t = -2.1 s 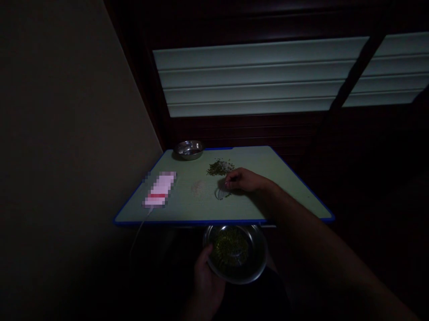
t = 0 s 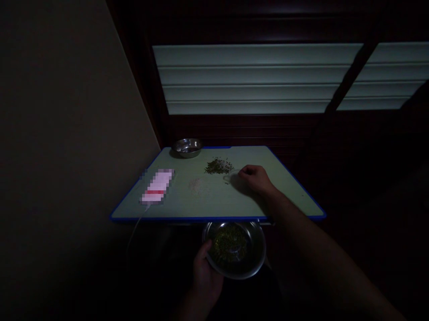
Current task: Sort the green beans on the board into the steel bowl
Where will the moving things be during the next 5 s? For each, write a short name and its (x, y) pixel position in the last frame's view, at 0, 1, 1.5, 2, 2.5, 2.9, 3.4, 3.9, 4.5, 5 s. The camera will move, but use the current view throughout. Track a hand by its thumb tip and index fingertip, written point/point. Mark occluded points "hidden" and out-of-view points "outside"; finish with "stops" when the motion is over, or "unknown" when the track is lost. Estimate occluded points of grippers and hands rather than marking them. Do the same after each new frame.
right hand: (240, 173)/(241, 177) (238, 178)/(241, 181) (236, 180)/(238, 183) (235, 182)/(238, 185) (239, 179)/(240, 181) stops

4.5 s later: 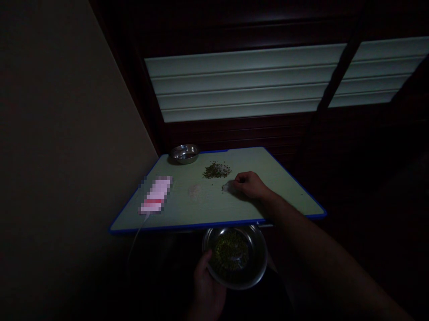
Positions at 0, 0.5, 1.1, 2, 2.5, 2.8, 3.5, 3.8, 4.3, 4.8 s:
clear plastic spoon: (227, 185) (229, 184) (225, 185) (217, 180) (215, 185) (218, 187) (211, 189) (209, 190) (211, 193) (214, 194)
right hand: (234, 185)/(237, 188) (236, 182)/(237, 185) (231, 183)/(233, 186) (223, 178)/(224, 180) (224, 183)/(224, 183) (227, 187)/(227, 187) (219, 189)/(220, 186) (219, 188)/(220, 186) (217, 191)/(219, 189) (221, 193)/(223, 190)

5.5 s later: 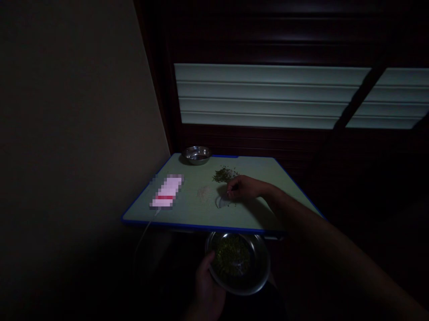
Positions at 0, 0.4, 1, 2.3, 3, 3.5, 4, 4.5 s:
clear plastic spoon: (221, 201) (221, 201) (234, 196) (222, 217) (235, 199) (255, 186) (224, 187) (210, 184)
right hand: (228, 199)/(230, 198) (227, 200)/(230, 199) (244, 199)/(244, 199) (233, 219)/(233, 219) (247, 202)/(250, 204) (259, 190)/(261, 189) (229, 194)/(231, 193) (213, 189)/(214, 189)

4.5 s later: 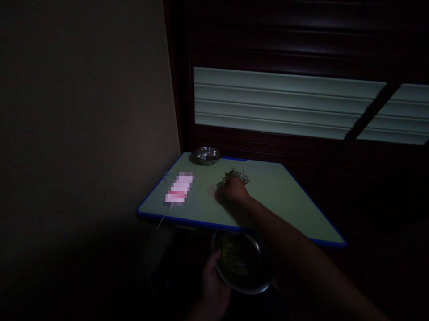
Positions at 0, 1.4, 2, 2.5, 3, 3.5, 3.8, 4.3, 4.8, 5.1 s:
clear plastic spoon: (221, 185) (217, 189) (247, 178) (240, 180) (236, 180) (238, 181) (239, 183) (239, 187) (237, 181) (234, 184)
right hand: (223, 190)/(224, 189) (222, 194)/(222, 193) (257, 181)/(255, 182) (248, 179)/(246, 181) (242, 182)/(240, 184) (249, 180)/(248, 182) (246, 184)/(245, 187) (245, 192)/(243, 194) (241, 182)/(240, 184) (238, 187)/(238, 188)

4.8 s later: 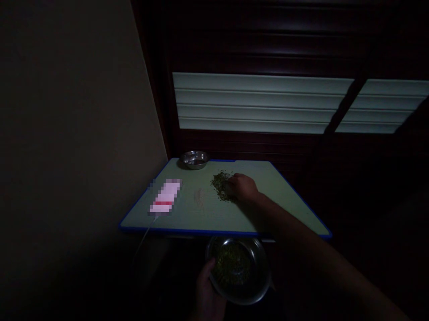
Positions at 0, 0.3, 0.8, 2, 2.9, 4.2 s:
clear plastic spoon: (226, 184) (223, 187) (226, 191) (243, 196) stops
right hand: (230, 184)/(230, 186) (227, 189)/(227, 190) (234, 193)/(232, 193) (252, 200)/(249, 202) (249, 199)/(248, 201) (247, 200)/(245, 202)

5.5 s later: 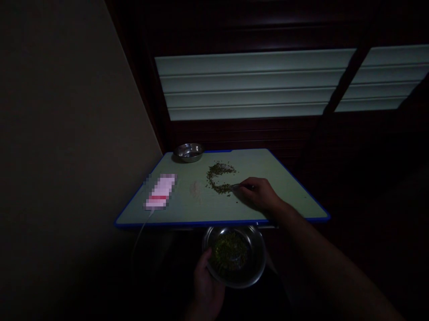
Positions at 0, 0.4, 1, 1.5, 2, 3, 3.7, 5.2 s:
clear plastic spoon: (233, 186) (232, 187) (230, 188) (227, 187) (224, 187) (222, 194) (237, 188) (218, 188)
right hand: (241, 189)/(238, 190) (240, 190)/(236, 190) (236, 191)/(233, 191) (234, 190)/(230, 191) (229, 190)/(226, 192) (226, 193)/(224, 193) (243, 191)/(247, 195) (225, 187)/(224, 186)

